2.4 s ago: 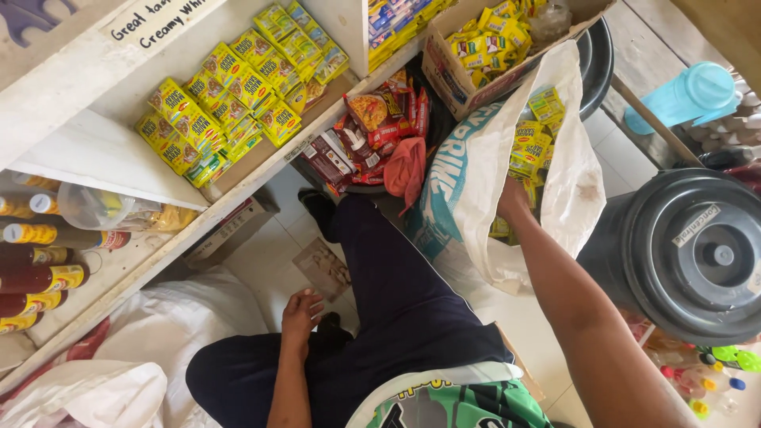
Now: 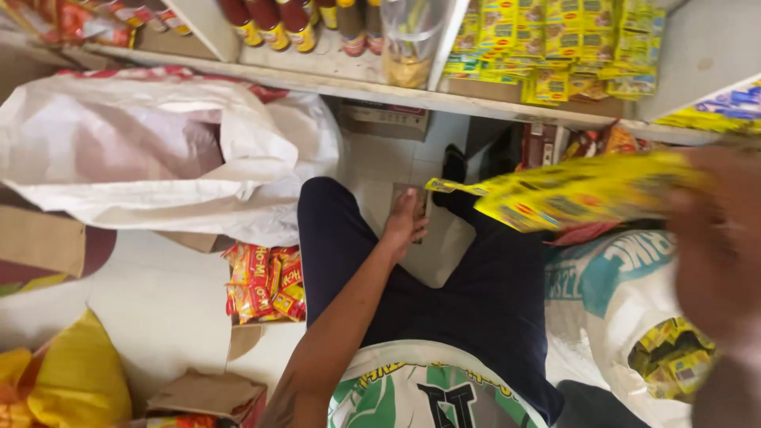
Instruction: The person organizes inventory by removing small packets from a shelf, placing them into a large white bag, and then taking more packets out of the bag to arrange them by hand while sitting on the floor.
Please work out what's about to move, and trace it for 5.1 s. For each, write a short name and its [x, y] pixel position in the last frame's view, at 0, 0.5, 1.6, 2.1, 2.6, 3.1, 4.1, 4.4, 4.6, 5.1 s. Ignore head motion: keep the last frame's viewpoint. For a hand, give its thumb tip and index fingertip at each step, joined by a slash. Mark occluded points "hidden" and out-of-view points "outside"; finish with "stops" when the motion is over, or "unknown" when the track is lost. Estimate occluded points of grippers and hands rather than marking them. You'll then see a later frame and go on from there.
strip of yellow seasoning sachets: [577, 193] [434, 211] [427, 244] [435, 246] [534, 248] [493, 205] [458, 215] [413, 223] [409, 227] [387, 219]
left hand: [414, 194]/[418, 192] [401, 188]/[443, 198] [428, 211]/[441, 215] [401, 197]/[414, 195] [396, 196]/[417, 202] [440, 221]/[439, 178] [419, 217]/[418, 196] [368, 240]/[396, 167] [375, 256]/[396, 164] [321, 196]/[391, 156]
right hand: [623, 187]/[629, 159] [456, 197]/[448, 182] [443, 240]/[426, 222] [526, 276]/[490, 250] [631, 263]/[631, 231] [524, 179]/[527, 158] [489, 204]/[490, 182] [439, 245]/[440, 222] [434, 253]/[440, 230] [423, 259]/[428, 245]

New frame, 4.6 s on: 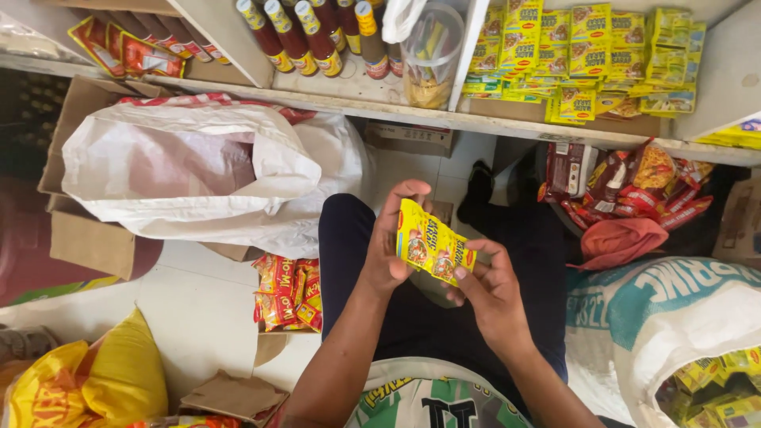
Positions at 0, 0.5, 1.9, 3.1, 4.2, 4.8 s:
strip of yellow seasoning sachets: [433, 246] [412, 237] [427, 240] [457, 287] [442, 252] [407, 243]
left hand: [397, 274]/[421, 185] [348, 214]/[417, 177] [398, 189]/[429, 175] [463, 337]/[472, 240] [440, 272]/[465, 237] [349, 222]/[412, 207]
right hand: [458, 272]/[466, 249] [448, 277]/[453, 264] [450, 268]/[447, 271] [467, 271]/[461, 274] [462, 244]/[478, 216] [438, 269]/[431, 257]

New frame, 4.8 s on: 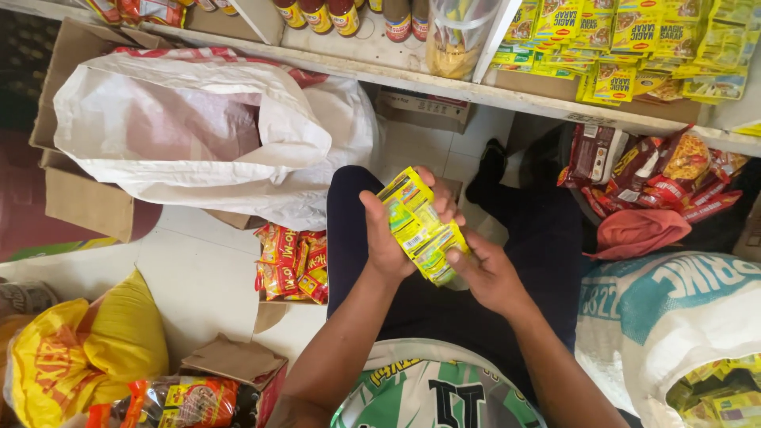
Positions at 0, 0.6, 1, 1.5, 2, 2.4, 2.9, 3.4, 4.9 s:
strip of yellow seasoning sachets: [421, 226] [430, 221] [440, 223] [402, 198] [406, 211] [425, 233] [451, 236] [469, 247] [417, 215]
left hand: [363, 201]/[432, 189] [397, 193]/[435, 155] [424, 187]/[450, 173] [379, 162]/[401, 131] [347, 158]/[361, 133] [394, 189]/[412, 164] [431, 208]/[460, 195] [455, 231]/[485, 228] [334, 164]/[380, 134]
right hand: [450, 254]/[443, 240] [456, 243]/[447, 244] [456, 240]/[447, 241] [439, 281]/[446, 253] [463, 289]/[491, 246] [460, 284]/[486, 236] [456, 257]/[484, 219] [457, 230]/[493, 191] [460, 289]/[472, 249]

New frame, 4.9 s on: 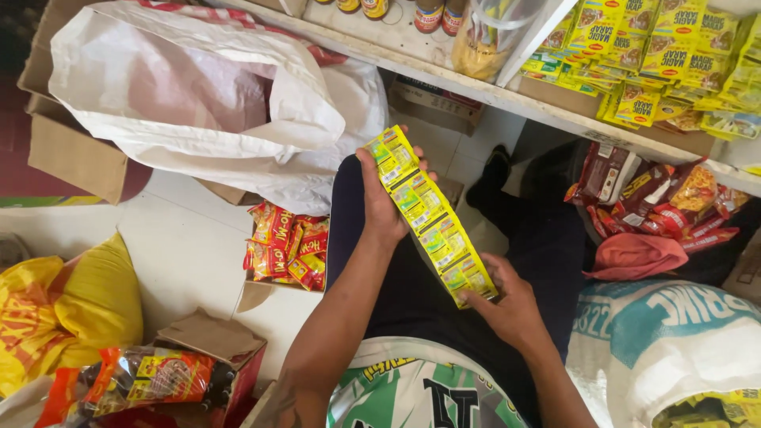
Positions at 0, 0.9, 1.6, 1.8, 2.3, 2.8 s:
strip of yellow seasoning sachets: [430, 216] [460, 242] [461, 242] [459, 241] [469, 237] [466, 244]
left hand: [356, 153]/[405, 130] [413, 184]/[459, 176] [439, 209]/[483, 216] [436, 201]/[481, 210] [446, 212]/[488, 230] [450, 212]/[486, 229]
right hand: [463, 296]/[479, 257] [487, 306]/[493, 246] [497, 234]/[495, 205] [491, 242]/[488, 206] [507, 213]/[501, 205] [480, 256]/[492, 217]

